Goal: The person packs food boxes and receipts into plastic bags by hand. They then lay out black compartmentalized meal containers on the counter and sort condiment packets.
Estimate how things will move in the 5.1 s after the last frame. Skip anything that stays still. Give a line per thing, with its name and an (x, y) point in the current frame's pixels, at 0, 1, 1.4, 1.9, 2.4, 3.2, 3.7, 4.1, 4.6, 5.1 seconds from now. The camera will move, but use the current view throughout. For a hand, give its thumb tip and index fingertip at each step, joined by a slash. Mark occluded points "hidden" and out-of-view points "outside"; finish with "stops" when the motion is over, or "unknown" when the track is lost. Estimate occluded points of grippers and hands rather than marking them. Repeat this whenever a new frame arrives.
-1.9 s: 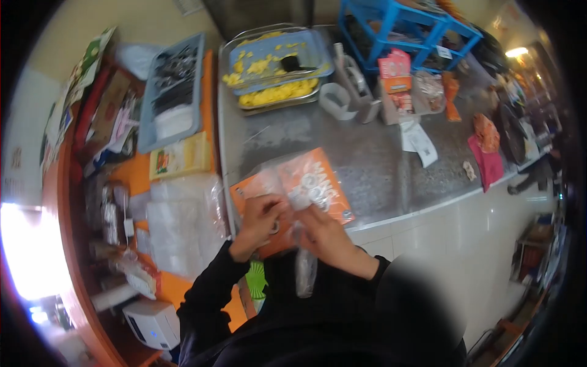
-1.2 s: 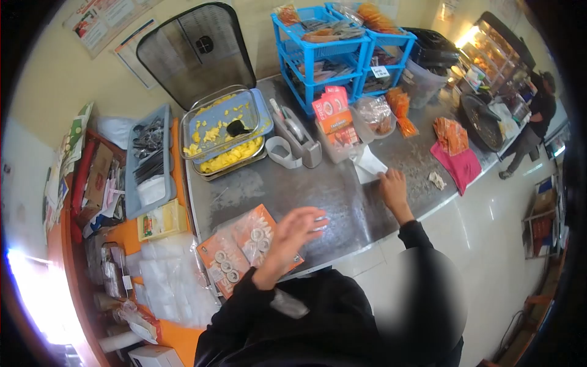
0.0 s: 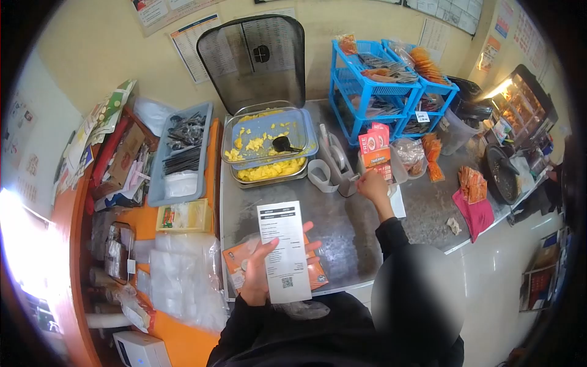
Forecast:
printed white receipt: (284, 251) (291, 259) (294, 267) (297, 263) (297, 262) (299, 259) (297, 259) (259, 280) stops
curled white backing paper strip: (322, 176) (322, 176) (322, 176) (322, 176) (322, 176) (322, 176) (322, 176) (321, 175) (309, 253) (265, 274)
left hand: (274, 237)/(297, 218) (298, 275)/(305, 265) (302, 293)/(308, 292) (307, 322)/(309, 319) (306, 305)/(309, 290) (301, 293)/(319, 280) (312, 290)/(314, 272) (299, 279)/(299, 260) (301, 258)/(300, 251) (262, 273)/(260, 267)
right hand: (358, 182)/(361, 184) (282, 220)/(282, 212) (280, 223)/(281, 222) (350, 169)/(353, 166) (361, 182)/(364, 182) (314, 288)/(315, 288) (333, 280)/(342, 279) (331, 197)/(328, 189) (320, 244)/(321, 232) (261, 277)/(260, 269)

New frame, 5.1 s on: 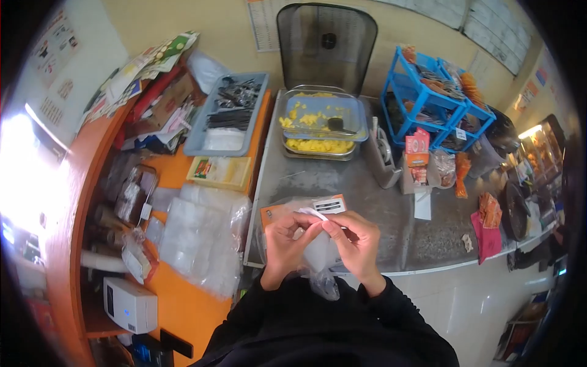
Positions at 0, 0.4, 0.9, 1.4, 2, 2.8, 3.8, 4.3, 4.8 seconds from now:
orange food boxes in clear plastic bag: (305, 229) (305, 229) (305, 229) (310, 239) (200, 333) (183, 296) (183, 296) hidden hidden
printed white receipt: (332, 216) (332, 216) (332, 216) (331, 236) (178, 320) (122, 307) hidden hidden hidden
curled white backing paper strip: (317, 229) (250, 252) (224, 272) hidden hidden (171, 324) (404, 198) hidden hidden
grey tape dispenser: (382, 154) (382, 154) (382, 154) (382, 154) (382, 154) (382, 154) (382, 154) (381, 154) (386, 137)
left hand: (319, 226)/(319, 219) (200, 247)/(201, 245) (199, 267)/(199, 261) (262, 244)/(269, 235) outside/(195, 358) (172, 335)/(158, 319) (392, 212)/(395, 204) (330, 33)/(326, 30) (275, 115)/(273, 117)
right hand: (325, 224)/(324, 218) (306, 202)/(302, 195) (299, 211)/(291, 190) (352, 219)/(335, 219) (170, 299)/(172, 308) (123, 285)/(125, 279) (412, 189)/(403, 198) (384, 179)/(402, 175) (382, 158)/(397, 162)

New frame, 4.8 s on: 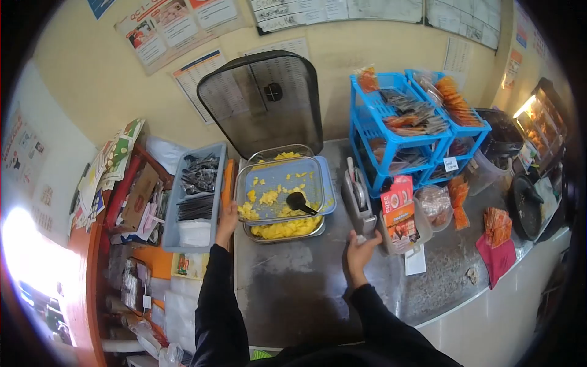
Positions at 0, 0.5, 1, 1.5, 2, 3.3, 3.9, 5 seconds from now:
glass tray with blue lid, egg scraps and scoop: (284, 190) (283, 189) (277, 182) (277, 179) (278, 190) stops
round clear bowl of sambal packets: (434, 207) (434, 207) (434, 207) (434, 207) (434, 207) (434, 207) (434, 207) (445, 212)
left hand: (233, 202)/(234, 200) (235, 203)/(239, 200) (231, 201)/(237, 199) (226, 193)/(232, 190) (226, 207)/(231, 204) (190, 261)/(186, 256) (397, 254)/(388, 248) (388, 247)/(383, 239)
right hand: (354, 230)/(374, 228) (333, 199)/(337, 198) (325, 187)/(328, 187) (326, 188)/(327, 187) (329, 197)/(336, 194) (381, 286)/(366, 293) (442, 282)/(444, 270) (453, 230)/(450, 223)

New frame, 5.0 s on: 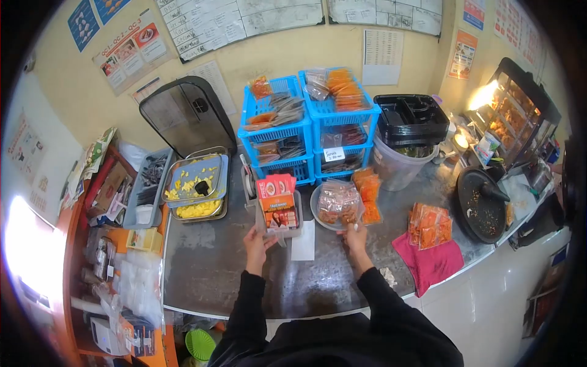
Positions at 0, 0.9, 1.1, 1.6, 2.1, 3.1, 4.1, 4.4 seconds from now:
clear tub of red and orange flyers: (278, 207) (255, 256) (262, 255) (281, 205) stops
round clear bowl of sambal packets: (337, 204) (289, 186) (293, 191) (337, 219) (337, 219) (357, 225) (452, 131) (442, 132)
left hand: (262, 230)/(262, 223) (240, 282)/(239, 272) (247, 283)/(245, 272) (266, 231)/(265, 224) (325, 238)/(317, 222) (305, 243)/(303, 241) (385, 260)/(375, 261) (356, 279)/(344, 283)
right hand: (349, 223)/(349, 217) (294, 206)/(298, 200) (303, 212)/(307, 204) (349, 241)/(350, 230) (366, 235)/(372, 232) (370, 246)/(367, 241) (459, 142)/(456, 142) (450, 141)/(446, 142)

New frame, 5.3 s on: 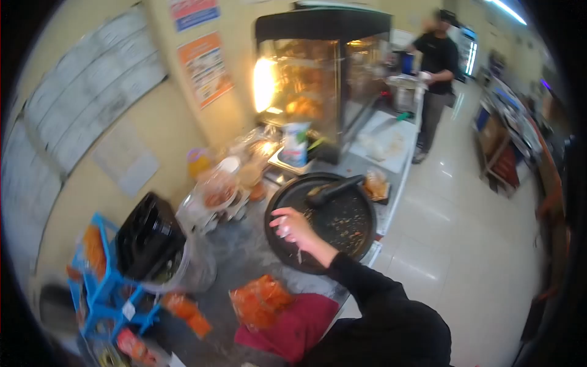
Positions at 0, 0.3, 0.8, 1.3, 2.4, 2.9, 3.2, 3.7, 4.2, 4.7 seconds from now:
crumpled white tissue: outside outside outside outside (249, 362) (305, 317) (327, 296) (284, 249) (299, 247) (250, 231)
pink cloth: (292, 328) (292, 328) (292, 328) (292, 328) (292, 328) (292, 328) (292, 328) (292, 328) (293, 326) (298, 313)
left hand: (230, 332)/(229, 332) outside outside outside (195, 354)/(197, 353) (188, 318)/(190, 318) (177, 313)/(180, 311) (210, 322)/(213, 319) (256, 337)/(242, 335) (300, 317)/(265, 310)
right hand: (283, 220)/(275, 214) (290, 247)/(285, 236) (275, 275)/(268, 267) (262, 354)/(256, 354) (252, 366)/(240, 362) (300, 321)/(295, 311) (320, 303)/(318, 291) (284, 256)/(276, 248) (307, 253)/(294, 252) (248, 236)/(247, 235)

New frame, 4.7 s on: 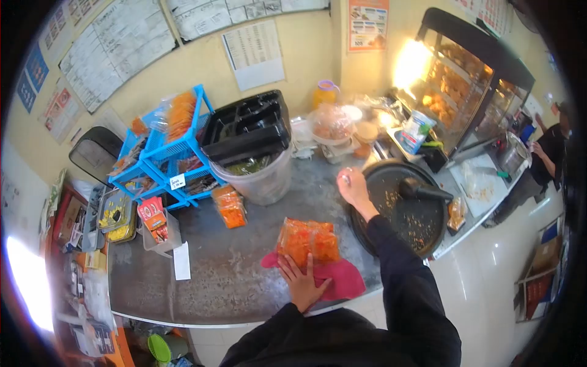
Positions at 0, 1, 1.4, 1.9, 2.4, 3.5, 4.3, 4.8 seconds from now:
crumpled white tissue: (346, 178) hidden hidden (331, 183) (331, 183) (331, 183) (331, 183) hidden
large pile of orange sauce packets: (308, 241) (320, 219) stops
pink cloth: (328, 276) (339, 255) (332, 254) stops
stack of black meal containers: (247, 127) (244, 127) (252, 122) (248, 270) (226, 305) (247, 265) (185, 292) (158, 277)
black compartment meal container: hidden hidden hidden hidden hidden (215, 283) (242, 253) (242, 253)
black compartment meal container: hidden hidden hidden hidden hidden hidden (159, 297) (132, 322)
left hand: (331, 280)/(309, 254) (331, 250)/(305, 227) (262, 239)/(246, 225) (242, 319)/(207, 256) (243, 336)/(213, 299) (226, 317)/(195, 304) (193, 335)/(156, 301) (159, 346)/(122, 343)
right hand: (341, 181)/(341, 179) (257, 146)/(243, 132) (271, 162)/(258, 143) (277, 310)/(280, 292) (248, 316)/(246, 302) (241, 291)/(240, 287) (183, 326)/(189, 323) (153, 315)/(152, 307)

